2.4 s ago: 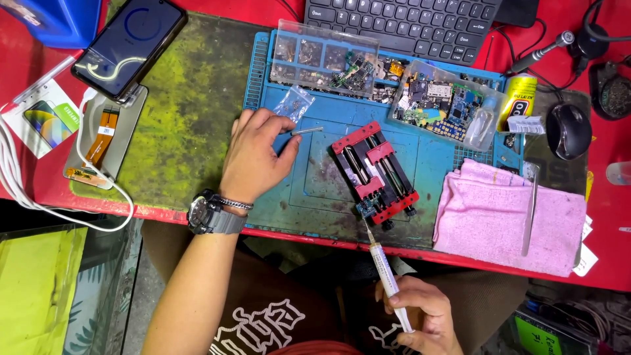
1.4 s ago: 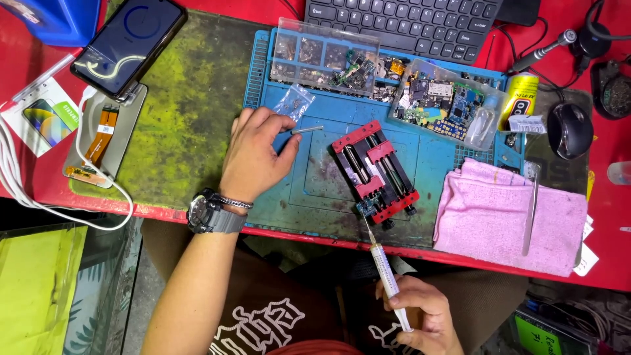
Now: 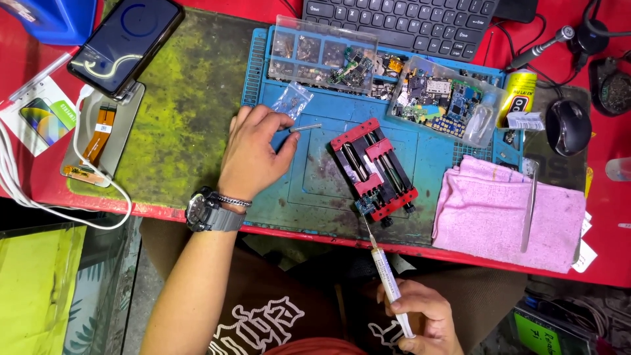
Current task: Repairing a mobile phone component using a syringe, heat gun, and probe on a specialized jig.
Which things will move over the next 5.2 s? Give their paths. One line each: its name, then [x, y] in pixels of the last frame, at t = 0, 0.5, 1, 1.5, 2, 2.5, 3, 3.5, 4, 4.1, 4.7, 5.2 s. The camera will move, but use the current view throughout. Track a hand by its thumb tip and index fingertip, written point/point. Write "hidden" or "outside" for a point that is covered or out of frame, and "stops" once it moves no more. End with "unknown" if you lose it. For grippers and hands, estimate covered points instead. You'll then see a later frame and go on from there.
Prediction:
white flux syringe: [388, 280] [390, 280] [391, 278] [386, 277] [351, 272] [353, 264] [354, 264] [352, 267] stops
right hand: [405, 343]/[391, 309] [406, 342]/[393, 308] [406, 342]/[393, 307] [370, 340]/[380, 306] [317, 328]/[340, 294] [319, 317]/[341, 284] [322, 316]/[342, 283] [321, 321]/[342, 287] [318, 321]/[340, 289] stops

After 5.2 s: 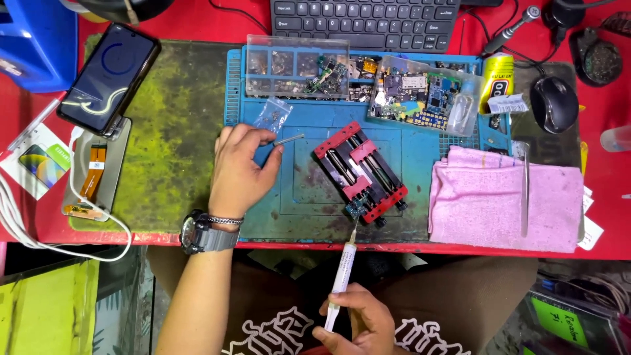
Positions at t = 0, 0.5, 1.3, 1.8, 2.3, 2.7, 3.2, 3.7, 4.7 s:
white flux syringe: [343, 274] [342, 274] [340, 278] [344, 277] [344, 279] [348, 276] [354, 272] [366, 264] [359, 269]
left hand: [278, 149]/[275, 139] [278, 149]/[275, 139] [286, 169]/[272, 176] [288, 170]/[272, 176] [287, 171]/[272, 177] [297, 178]/[273, 188] [303, 183]/[276, 193] [286, 169]/[254, 177] [290, 157]/[284, 152]
right hand: [315, 330]/[331, 296] [316, 330]/[330, 296] [319, 330]/[331, 294] [322, 328]/[337, 292] [323, 332]/[338, 293] [327, 329]/[342, 292] [332, 325]/[348, 287] [350, 317]/[363, 281] [342, 325]/[355, 286]

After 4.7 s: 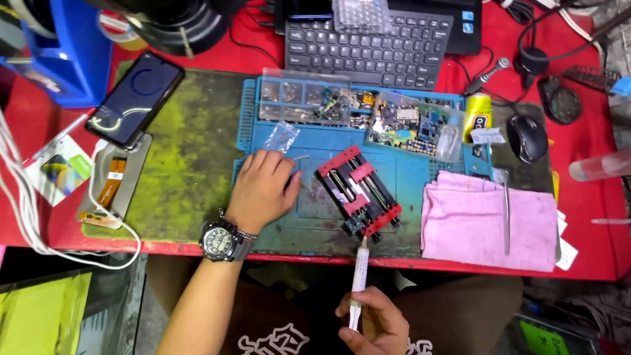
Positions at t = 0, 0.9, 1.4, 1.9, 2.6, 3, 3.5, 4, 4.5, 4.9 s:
white flux syringe: [359, 277] [352, 283] [351, 285] [353, 285] [348, 288] [348, 290] [352, 287] [353, 285] [352, 289] [350, 291]
right hand: [342, 330]/[355, 293] [333, 338]/[345, 301] [331, 340]/[343, 304] [332, 340]/[344, 303] [323, 345]/[340, 308] [320, 347]/[338, 310] [329, 343]/[344, 304] [333, 342]/[345, 303] [328, 347]/[344, 307] [325, 347]/[341, 308]

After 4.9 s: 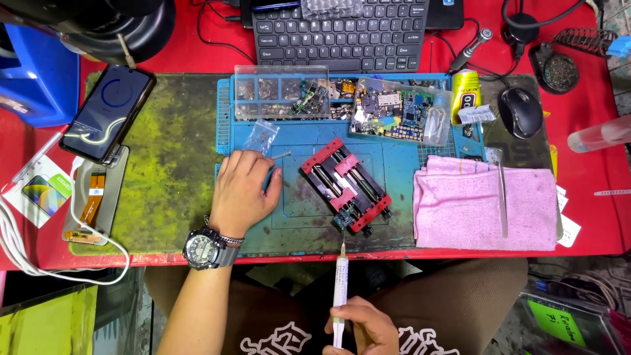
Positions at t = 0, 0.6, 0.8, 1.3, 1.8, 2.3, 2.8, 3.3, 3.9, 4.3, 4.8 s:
white flux syringe: [340, 289] [342, 287] [342, 287] [342, 287] [349, 274] [345, 271] [345, 272] [346, 273] [351, 273] [345, 273] [343, 274]
right hand: [318, 348]/[332, 308] [319, 349]/[334, 308] [322, 348]/[334, 307] [321, 349]/[334, 307] [333, 330]/[342, 293] [328, 327]/[337, 291] [329, 326]/[338, 290] [330, 328]/[339, 292] [335, 331]/[345, 293] [331, 330]/[340, 292] [328, 329]/[336, 293]

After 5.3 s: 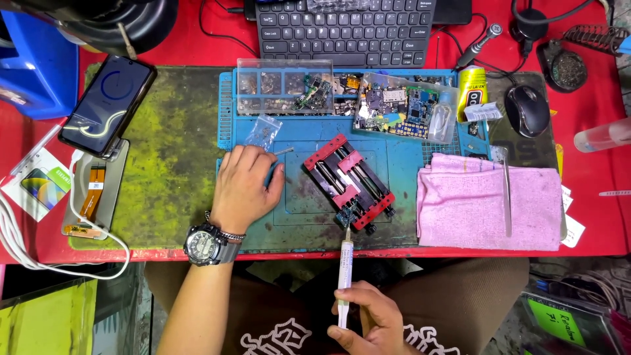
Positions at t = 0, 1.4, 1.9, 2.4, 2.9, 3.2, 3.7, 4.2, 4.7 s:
white flux syringe: [345, 272] [345, 273] [347, 273] [337, 279] [337, 278] [336, 278] [340, 282] stops
right hand: [331, 327]/[338, 292] [332, 330]/[338, 292] [333, 331]/[340, 293] [325, 336]/[329, 299] [325, 336]/[328, 298] [326, 337]/[329, 298] [327, 339]/[331, 301] [328, 338]/[331, 301] [325, 344]/[330, 304]

